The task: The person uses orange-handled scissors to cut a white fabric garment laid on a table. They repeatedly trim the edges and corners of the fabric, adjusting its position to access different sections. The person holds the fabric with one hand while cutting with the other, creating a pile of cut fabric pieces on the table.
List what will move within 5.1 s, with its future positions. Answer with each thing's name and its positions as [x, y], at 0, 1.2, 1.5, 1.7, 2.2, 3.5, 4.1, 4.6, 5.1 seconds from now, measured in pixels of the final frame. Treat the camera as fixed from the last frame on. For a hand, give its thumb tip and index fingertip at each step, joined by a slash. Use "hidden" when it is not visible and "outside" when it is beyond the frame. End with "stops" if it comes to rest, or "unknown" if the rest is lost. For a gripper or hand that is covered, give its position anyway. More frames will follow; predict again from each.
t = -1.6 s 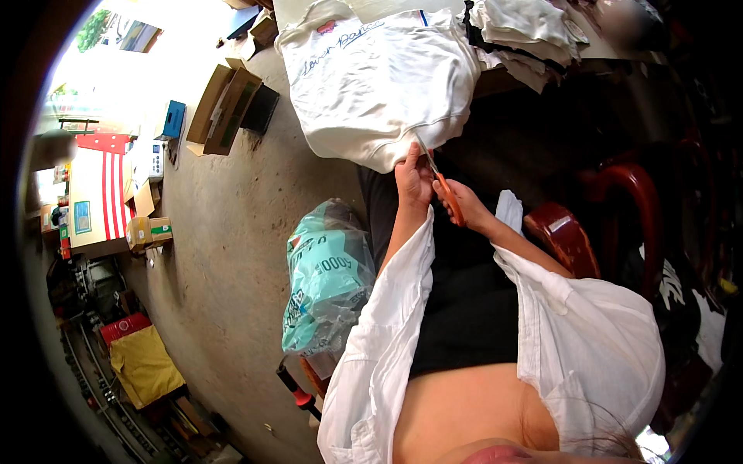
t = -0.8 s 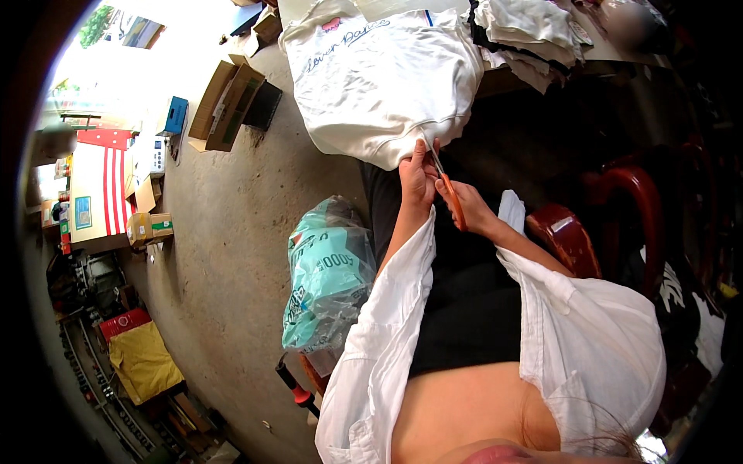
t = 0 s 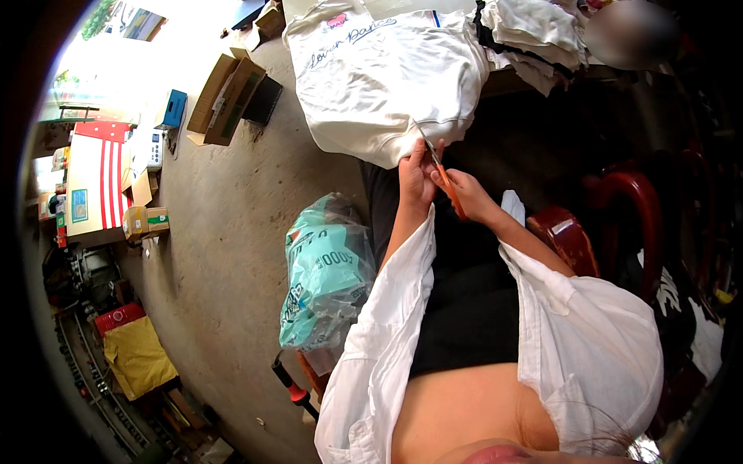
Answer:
orange-handled scissors: [443, 176] [445, 169] [447, 172] [445, 164] [446, 168] [447, 153] [444, 141] [445, 133] [443, 127]
left hand: [417, 141]/[425, 135] [420, 142]/[427, 138] [423, 144]/[429, 139] [425, 147]/[431, 140] [410, 133]/[417, 131] [417, 137]/[431, 134] [414, 143]/[425, 139] [418, 149]/[435, 147] [421, 154]/[436, 142]
right hand: [435, 173]/[446, 191] [439, 170]/[444, 185] [442, 166]/[445, 187] [439, 160]/[443, 181] [438, 163]/[446, 187] [436, 147]/[441, 170] [433, 126]/[438, 154] [435, 116]/[436, 148] [431, 110]/[437, 139]

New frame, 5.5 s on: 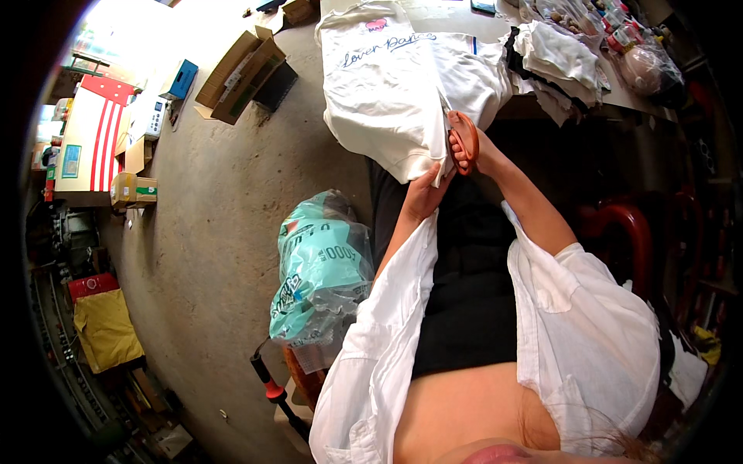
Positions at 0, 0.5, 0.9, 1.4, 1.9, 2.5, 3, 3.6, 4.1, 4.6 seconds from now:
orange-handled scissors: [463, 131] [457, 126] [456, 132] [453, 134] [453, 131] [450, 130] [454, 134] [451, 128] [454, 125] [446, 129]
left hand: [435, 161]/[447, 148] [438, 165]/[449, 151] [428, 168]/[431, 171] [437, 118]/[429, 113] [437, 119]/[432, 110] [440, 110]/[428, 106] [434, 119]/[433, 120] [439, 124]/[437, 127] [438, 133]/[436, 133] [435, 120]/[430, 110]
right hand: [453, 111]/[456, 141] [445, 107]/[442, 123] [448, 123]/[451, 149] [446, 126]/[447, 148] [450, 123]/[446, 147] [449, 122]/[445, 148] [450, 125]/[446, 150] [447, 117]/[447, 142] [447, 111]/[448, 137] [437, 123]/[442, 142]

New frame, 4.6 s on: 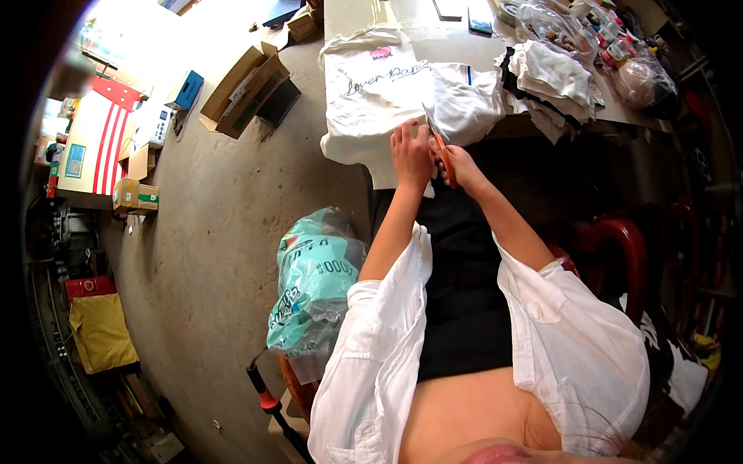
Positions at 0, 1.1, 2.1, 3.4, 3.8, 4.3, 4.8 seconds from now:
left hand: [431, 139]/[426, 129] [421, 135]/[422, 128] [425, 140]/[424, 141] [418, 122]/[413, 118] [418, 121]/[415, 117] [417, 136]/[416, 135] [421, 146]/[420, 145]
right hand: [433, 142]/[438, 161] [442, 136]/[439, 158] [445, 127]/[433, 155] [425, 134]/[429, 159] [426, 136]/[428, 160] [440, 131]/[426, 163] [438, 125]/[429, 156]

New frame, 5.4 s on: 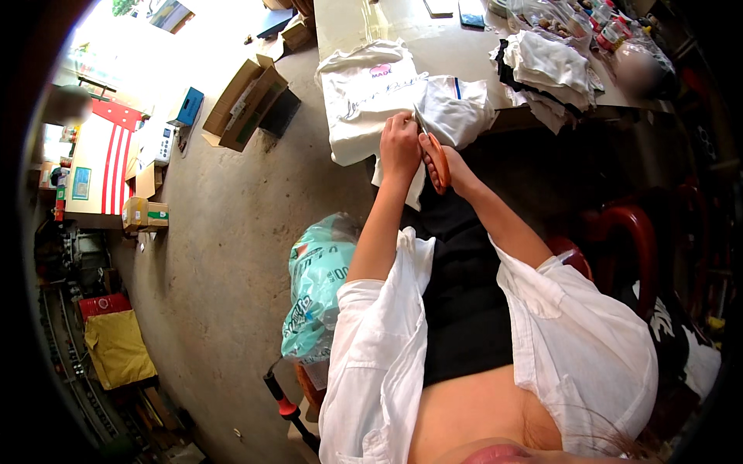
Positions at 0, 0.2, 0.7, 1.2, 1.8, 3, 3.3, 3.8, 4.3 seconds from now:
orange-handled scissors: [433, 147] [436, 145] [440, 144] [446, 136] [449, 141] [443, 131] stops
left hand: [417, 132]/[416, 130] [417, 136]/[416, 135] [424, 148]/[423, 146] [426, 154]/[421, 155] [421, 162]/[413, 163] [419, 117]/[417, 118] [422, 121]/[425, 115] [429, 114]/[425, 109] [428, 121]/[421, 118]
right hand: [423, 136]/[430, 162] [436, 128]/[427, 156] [433, 126]/[431, 151] [444, 119]/[438, 151] [440, 118]/[438, 143] [438, 121]/[435, 148] [444, 121]/[438, 147] [441, 120]/[435, 142] [444, 121]/[438, 148]

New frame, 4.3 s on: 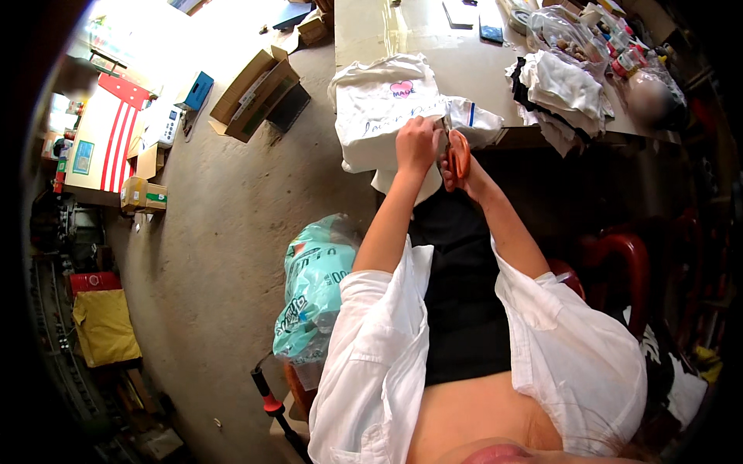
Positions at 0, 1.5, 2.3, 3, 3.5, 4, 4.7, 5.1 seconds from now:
orange-handled scissors: [456, 145] [459, 147] [457, 147] [462, 147] [460, 144] [465, 144] [489, 145] [425, 121]
white shirt with blue lettering: [391, 119] [392, 119] [392, 123] [396, 127] [399, 124] [397, 121] [399, 131] [396, 137]
white fabric piece with blue stripe: hidden hidden hidden hidden hidden hidden [457, 163] [477, 190]
left hand: [438, 132]/[431, 128] [437, 139]/[439, 139] [438, 154]/[438, 153] [440, 169]/[439, 167] [440, 152]/[436, 153] [433, 156]/[429, 159] [447, 161]/[444, 159] [468, 204]/[469, 198]
right hand: [454, 133]/[445, 160] [463, 133]/[445, 163] [458, 133]/[448, 159] [459, 132]/[444, 149] [457, 132]/[452, 154] [461, 134]/[458, 153] [466, 138]/[476, 147] [420, 120]/[438, 125]

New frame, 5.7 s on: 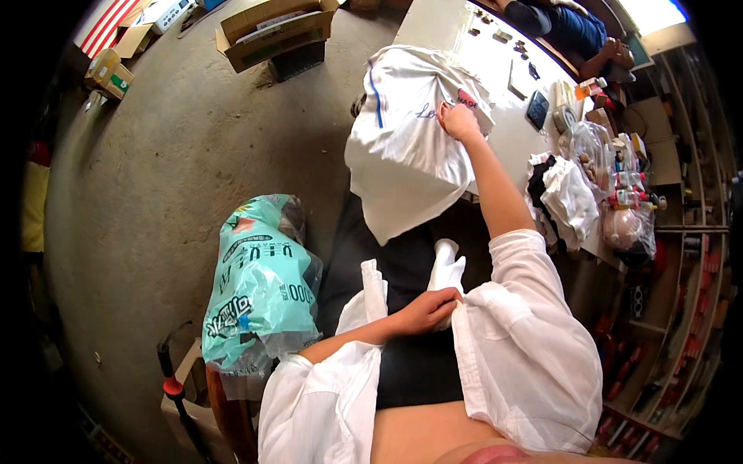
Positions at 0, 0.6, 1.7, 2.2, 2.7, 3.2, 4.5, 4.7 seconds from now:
orange-handled scissors: [445, 107] [471, 77] [559, 223] [604, 217] [546, 160] [475, 214] [453, 226] [456, 225]
white shirt with blue lettering: [409, 133] [417, 106] [437, 101] stops
white fabric piece with blue stripe: [446, 273] [443, 261] [479, 231] [495, 212] [459, 158] [450, 157] [444, 161] [445, 161]
left hand: [455, 307]/[460, 305] [446, 295]/[458, 288] [493, 220]/[490, 206] [412, 185]/[416, 180] [400, 96]/[385, 83] [420, 164]/[421, 170] [440, 170]/[436, 173] [442, 173]/[441, 176]
right hand: [444, 105]/[454, 115] [465, 79]/[476, 88] [536, 222]/[542, 217] [580, 208]/[587, 210] [539, 151]/[536, 155] [471, 209]/[462, 218] [456, 224]/[439, 239] [457, 224]/[441, 237]

